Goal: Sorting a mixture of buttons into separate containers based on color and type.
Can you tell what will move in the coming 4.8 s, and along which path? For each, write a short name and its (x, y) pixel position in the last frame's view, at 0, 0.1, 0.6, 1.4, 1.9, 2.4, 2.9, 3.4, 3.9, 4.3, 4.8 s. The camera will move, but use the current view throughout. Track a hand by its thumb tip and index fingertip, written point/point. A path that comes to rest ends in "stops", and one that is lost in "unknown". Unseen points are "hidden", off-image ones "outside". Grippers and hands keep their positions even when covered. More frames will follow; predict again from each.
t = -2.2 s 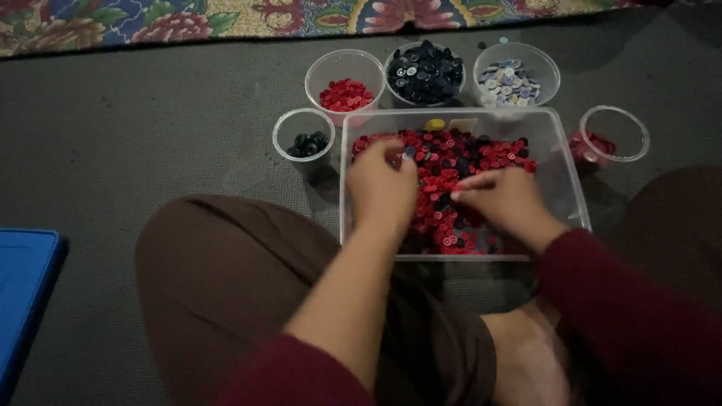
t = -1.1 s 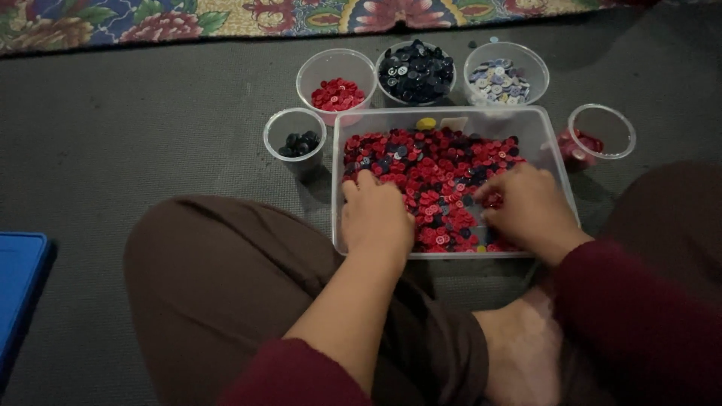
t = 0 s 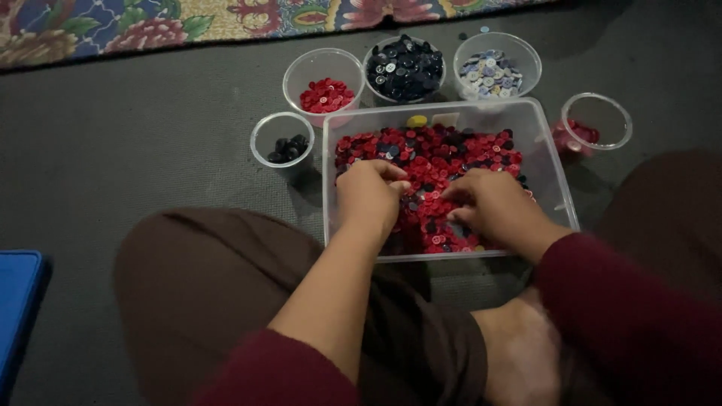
pinch of red buttons: hidden hidden hidden (461, 175) (339, 75) hidden hidden hidden hidden hidden hidden
left hand: (401, 189)/(402, 180) (399, 189)/(401, 181) (360, 136)/(362, 141) (406, 223)/(402, 198) (402, 228)/(397, 187) (369, 209)/(372, 196) (417, 219)/(407, 211) (411, 203)/(410, 199) (411, 198)/(409, 196) (402, 192)/(401, 191) (315, 90)/(311, 89)
right hand: (455, 221)/(449, 200) (454, 219)/(449, 201) (462, 205)/(459, 197) (467, 179)/(467, 168) (356, 39)/(360, 35) (489, 212)/(488, 204) (459, 217)/(454, 203) (455, 203)/(451, 179) (444, 199)/(442, 191) (448, 190)/(449, 179) (456, 187)/(452, 181)

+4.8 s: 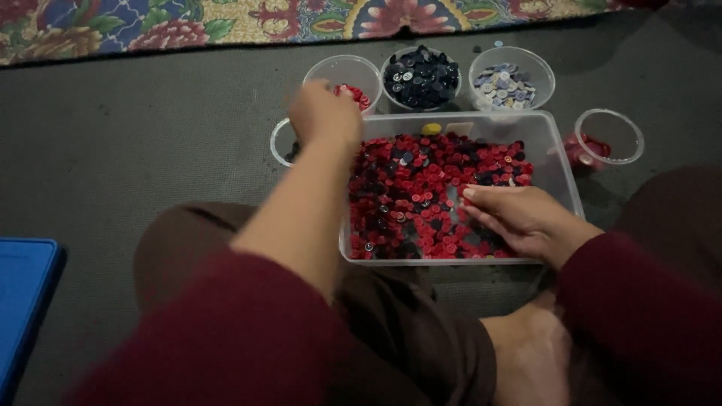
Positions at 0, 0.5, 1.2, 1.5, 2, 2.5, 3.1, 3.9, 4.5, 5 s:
pinch of red buttons: hidden hidden hidden hidden (460, 220) (461, 201) hidden hidden hidden hidden
left hand: (339, 92)/(333, 91) (384, 177)/(380, 167) (406, 208)/(407, 198) (424, 233)/(429, 231) (431, 234)/(434, 224) (399, 186)/(402, 185) (383, 177)/(381, 171) (414, 205)/(420, 207) (424, 193)/(421, 177) (432, 185)/(430, 174)
right hand: (472, 193)/(468, 187) (395, 58)/(387, 54) (491, 224)/(490, 208) (462, 255)/(453, 231) (466, 228)/(461, 221) (474, 205)/(469, 194) (387, 104)/(389, 91) (441, 251)/(430, 237) (440, 256)/(437, 250) (467, 252)/(468, 254)

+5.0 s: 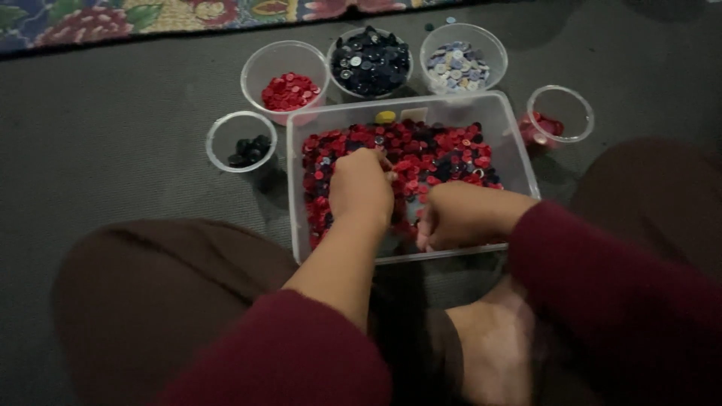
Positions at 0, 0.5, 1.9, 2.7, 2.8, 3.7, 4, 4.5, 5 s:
pinch of red buttons: hidden hidden hidden hidden hidden (424, 170) (376, 134) hidden hidden
left hand: (388, 181)/(386, 169) (367, 195)/(364, 189) (355, 159)/(351, 155) (361, 194)/(350, 190) (361, 193)/(346, 185) (347, 188)/(352, 179) (340, 197)/(360, 193) (343, 209)/(355, 203) (364, 200)/(364, 191)
right hand: (428, 250)/(430, 251) (410, 201)/(408, 187) (383, 215)/(358, 171) (402, 186)/(405, 166) (405, 182)/(404, 168) (433, 168)/(433, 151) (389, 132)/(387, 117) (372, 145)/(369, 136) (407, 211)/(398, 195)

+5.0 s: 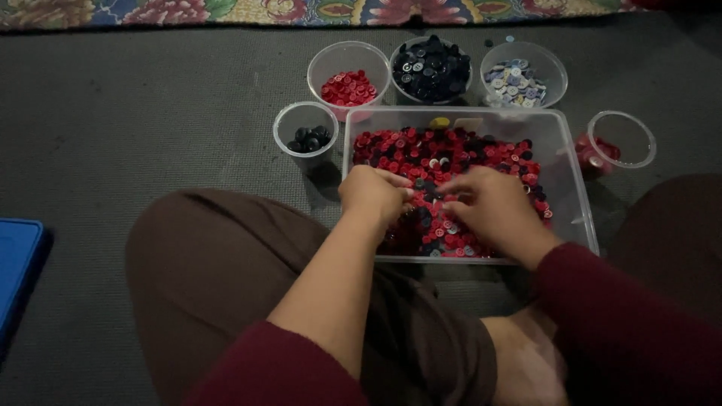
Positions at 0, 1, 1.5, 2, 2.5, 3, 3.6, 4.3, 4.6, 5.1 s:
pinch of red buttons: hidden hidden hidden hidden hidden hidden hidden hidden (422, 202) (440, 185)
left hand: (409, 196)/(409, 188) (393, 214)/(388, 209) (397, 210)/(395, 204) (407, 197)/(407, 193) (407, 225)/(386, 197) (396, 217)/(396, 216) (400, 196)/(394, 198) (401, 196)/(392, 197) (413, 198)/(385, 198) (391, 93)/(375, 84)
right hand: (448, 212)/(441, 196) (426, 175)/(434, 173) (419, 148)/(413, 134) (455, 220)/(452, 210) (488, 211)/(486, 193) (489, 195)/(486, 175) (459, 219)/(458, 205) (415, 221)/(413, 210) (426, 213)/(425, 196) (454, 185)/(442, 181)

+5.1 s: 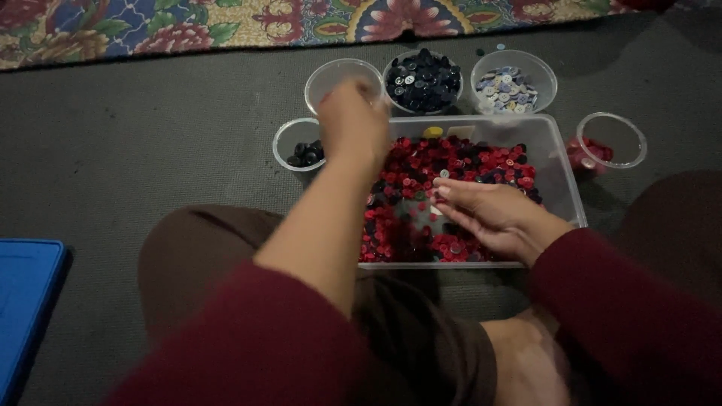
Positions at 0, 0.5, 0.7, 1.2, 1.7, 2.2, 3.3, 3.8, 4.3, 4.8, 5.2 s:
left hand: (383, 102)/(369, 94) (426, 205)/(425, 199) (411, 203)/(411, 200) (394, 213)/(392, 205) (383, 203)/(391, 192) (401, 183)/(399, 170) (428, 205)/(426, 198) (402, 207)/(389, 181) (421, 209)/(405, 220) (394, 179)/(391, 173) (390, 180)/(397, 182)
right hand: (449, 189)/(438, 185) (437, 200)/(437, 184) (439, 199)/(436, 183) (406, 105)/(409, 117) (423, 216)/(404, 192) (458, 191)/(455, 176) (471, 160)/(469, 153) (384, 80)/(379, 78) (468, 191)/(471, 181) (424, 185)/(421, 163) (437, 182)/(437, 175)

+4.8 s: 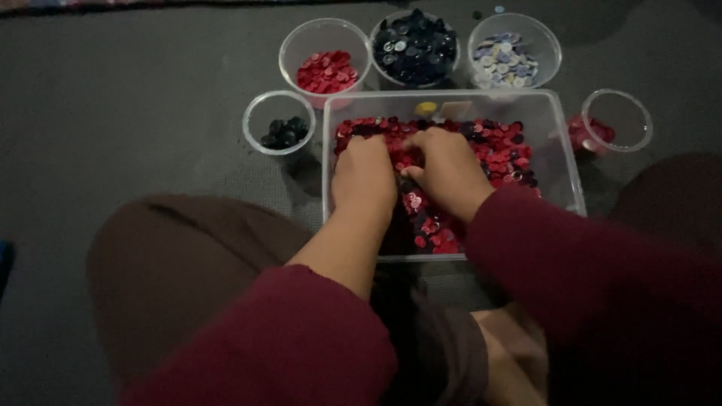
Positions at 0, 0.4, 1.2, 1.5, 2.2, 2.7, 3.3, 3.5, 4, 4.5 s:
pinch of red buttons: hidden (423, 160) (419, 142) (355, 62) hidden hidden hidden hidden hidden hidden
pinch of red buttons: hidden hidden hidden hidden hidden hidden (415, 131) (343, 45) hidden hidden
left hand: (378, 165)/(375, 159) (374, 167)/(382, 170) (334, 86)/(313, 67) (360, 149)/(355, 137) (429, 217)/(388, 207) (387, 193)/(388, 179) (382, 184)/(381, 177) (388, 191)/(387, 181) (427, 222)/(426, 219) (385, 225)/(373, 187)
right hand: (411, 171)/(407, 148) (425, 169)/(425, 160) (422, 147)/(418, 159) (356, 48)/(365, 24) (462, 188)/(471, 188) (432, 183)/(426, 163) (421, 123)/(417, 120) (366, 29)/(359, 34) (460, 199)/(466, 154) (491, 207)/(506, 183)

